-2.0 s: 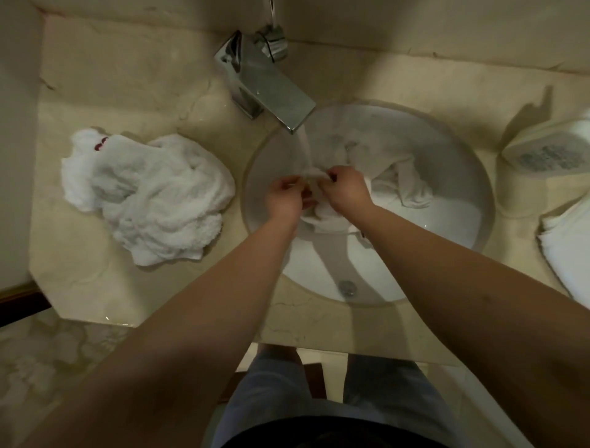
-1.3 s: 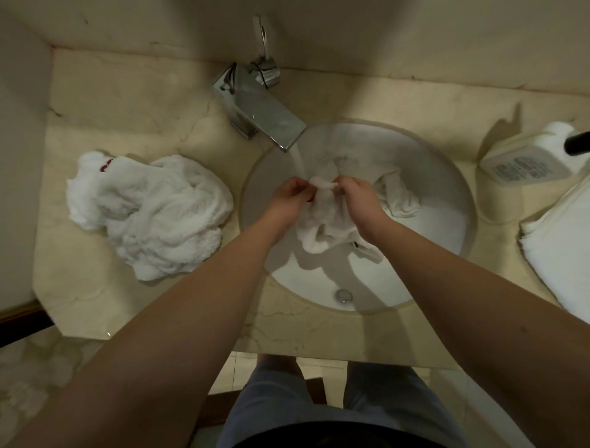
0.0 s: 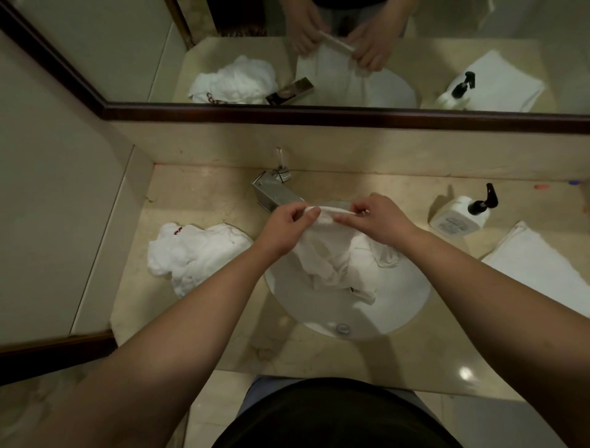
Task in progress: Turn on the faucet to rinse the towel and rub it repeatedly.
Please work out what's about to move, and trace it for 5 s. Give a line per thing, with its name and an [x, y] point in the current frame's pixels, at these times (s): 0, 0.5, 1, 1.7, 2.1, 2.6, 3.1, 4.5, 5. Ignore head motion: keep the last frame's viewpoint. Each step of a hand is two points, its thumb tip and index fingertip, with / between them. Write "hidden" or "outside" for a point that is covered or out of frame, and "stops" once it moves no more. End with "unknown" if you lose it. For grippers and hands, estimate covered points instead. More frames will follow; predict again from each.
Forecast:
wet white towel: [337, 254] [335, 260] [327, 258] [307, 253] [306, 245] [310, 235] [305, 229] [305, 228] [311, 243]
left hand: [316, 209]/[305, 226] [311, 242]/[289, 248] [285, 245]/[264, 256] [262, 226]/[257, 232] [263, 224]/[263, 225] [259, 213]/[254, 221] [265, 210]/[269, 221] [268, 216]/[265, 217] [272, 215]/[276, 237]
right hand: [335, 215]/[357, 223] [346, 232]/[367, 238] [352, 233]/[384, 244] [329, 221]/[346, 233] [319, 208]/[327, 219] [321, 182]/[332, 196] [299, 156]/[307, 173] [305, 161]/[309, 186] [348, 242]/[354, 243]

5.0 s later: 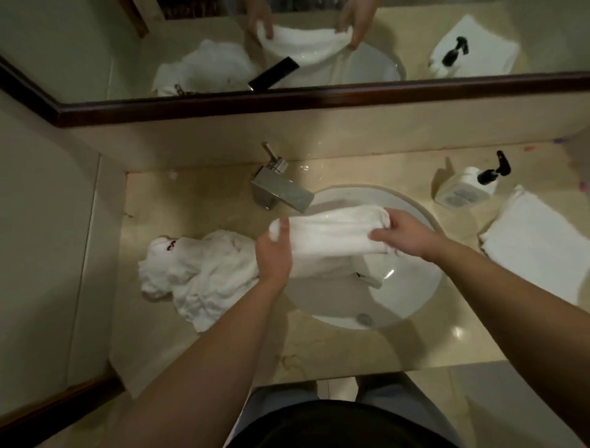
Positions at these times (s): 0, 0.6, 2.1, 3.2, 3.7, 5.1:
wet white towel: [330, 238] [359, 232] [417, 217] [448, 236] [454, 248] [488, 279]
left hand: [284, 214]/[290, 237] [290, 172]/[301, 197] [411, 160]/[411, 186] [423, 162]/[426, 180] [452, 163]/[456, 188] [475, 157]/[500, 210]
right hand: [369, 231]/[375, 231] [413, 216]/[417, 218] [437, 139]/[418, 179] [482, 180]/[479, 232] [489, 156]/[458, 203] [515, 155]/[506, 210]

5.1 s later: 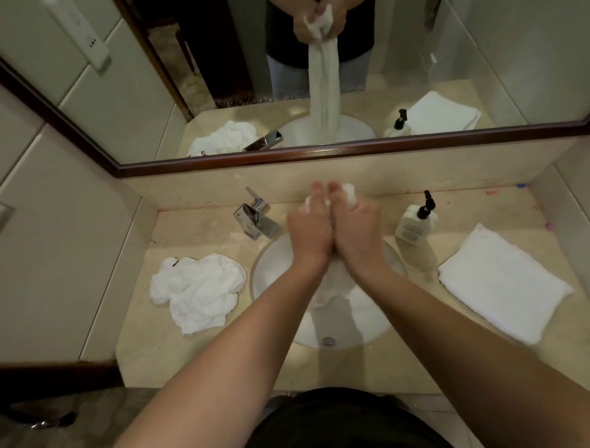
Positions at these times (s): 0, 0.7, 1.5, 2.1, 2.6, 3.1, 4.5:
wet white towel: [332, 263] [337, 244] [312, 239] [268, 250] [242, 270] [238, 275] [239, 277]
left hand: [318, 183]/[337, 216] [325, 185]/[344, 202] [305, 187]/[325, 207] [262, 187]/[278, 204] [244, 191]/[261, 213] [248, 195]/[259, 223] [249, 200]/[264, 224]
right hand: [334, 180]/[329, 213] [338, 183]/[329, 213] [317, 179]/[306, 208] [270, 177]/[259, 209] [253, 192]/[240, 220] [260, 199]/[244, 224] [255, 199]/[239, 231]

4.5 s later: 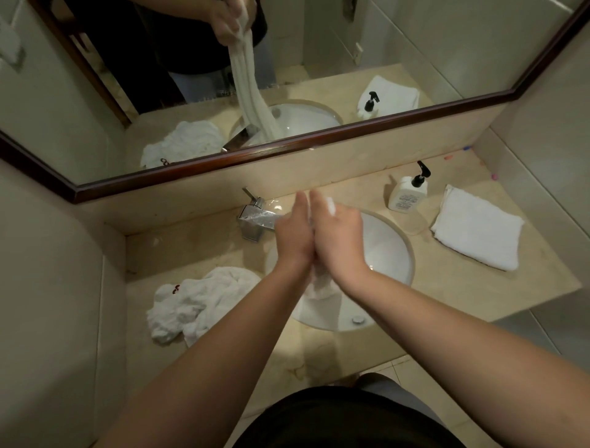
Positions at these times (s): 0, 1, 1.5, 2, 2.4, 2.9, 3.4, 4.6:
wet white towel: [319, 272] [339, 262] [333, 266] [333, 263] [336, 262] [337, 241] [344, 227] [378, 236]
left hand: [306, 191]/[326, 213] [324, 238]/[317, 250] [322, 261]/[307, 266] [316, 255]/[316, 264] [316, 244]/[315, 260] [319, 215]/[317, 221] [322, 190]/[335, 202] [355, 188]/[373, 204]
right hand: [319, 188]/[316, 224] [350, 240]/[354, 246] [344, 255]/[348, 262] [342, 249]/[347, 256] [352, 247]/[356, 260] [363, 209]/[357, 223] [355, 178]/[354, 204] [372, 180]/[372, 205]

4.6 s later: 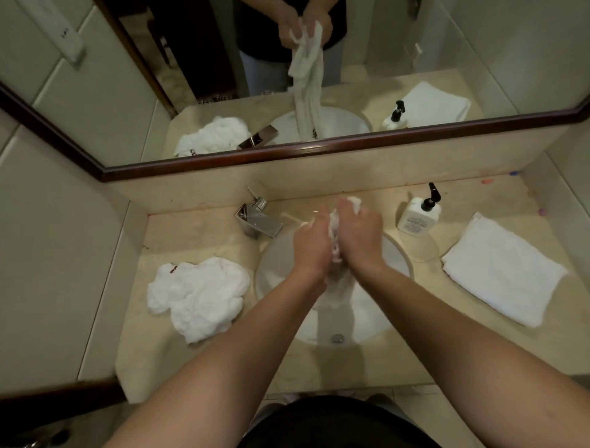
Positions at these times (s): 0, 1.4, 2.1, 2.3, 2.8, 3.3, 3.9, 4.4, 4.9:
wet white towel: [336, 259] [345, 257] [364, 241] [350, 234] [349, 265] [367, 267] [370, 261] [358, 262] [348, 259]
left hand: [322, 205]/[342, 225] [330, 190]/[358, 215] [349, 186]/[377, 209] [340, 182]/[367, 205] [334, 195]/[362, 216] [353, 188]/[379, 214] [352, 187]/[379, 212] [352, 188]/[375, 217] [339, 188]/[362, 221]
right hand: [338, 199]/[331, 225] [341, 195]/[342, 232] [370, 179]/[360, 212] [356, 194]/[346, 226] [354, 200]/[347, 236] [382, 181]/[365, 215] [377, 172]/[365, 210] [373, 186]/[362, 222] [353, 203]/[342, 237]

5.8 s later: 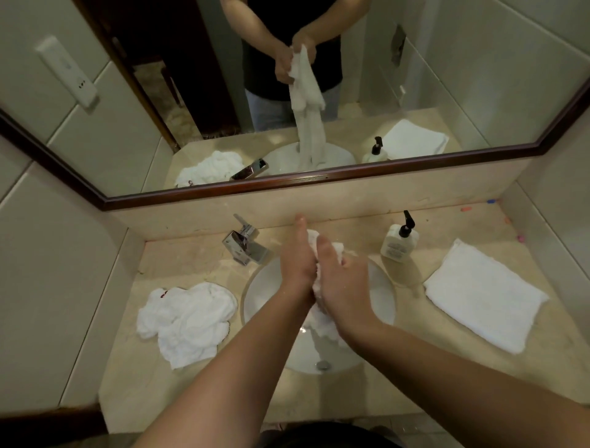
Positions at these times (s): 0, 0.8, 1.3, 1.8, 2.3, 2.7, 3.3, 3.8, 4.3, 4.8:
wet white towel: [317, 282] [299, 269] [302, 271] [295, 288] [311, 302] [316, 305] [314, 301] [320, 301] [316, 269] [315, 248]
left hand: [312, 214]/[335, 246] [273, 214]/[314, 255] [278, 219]/[310, 255] [271, 236]/[288, 260] [290, 301]/[282, 287] [298, 291]/[287, 294] [312, 308]/[302, 310] [302, 287]/[297, 288] [289, 235]/[297, 251] [295, 205]/[313, 216]
right hand: [331, 226]/[317, 248] [305, 218]/[293, 246] [311, 217]/[297, 240] [316, 238]/[319, 265] [328, 297]/[338, 288] [332, 290]/[342, 295] [326, 298]/[330, 307] [345, 291]/[346, 306] [339, 233]/[326, 251] [327, 210]/[316, 226]

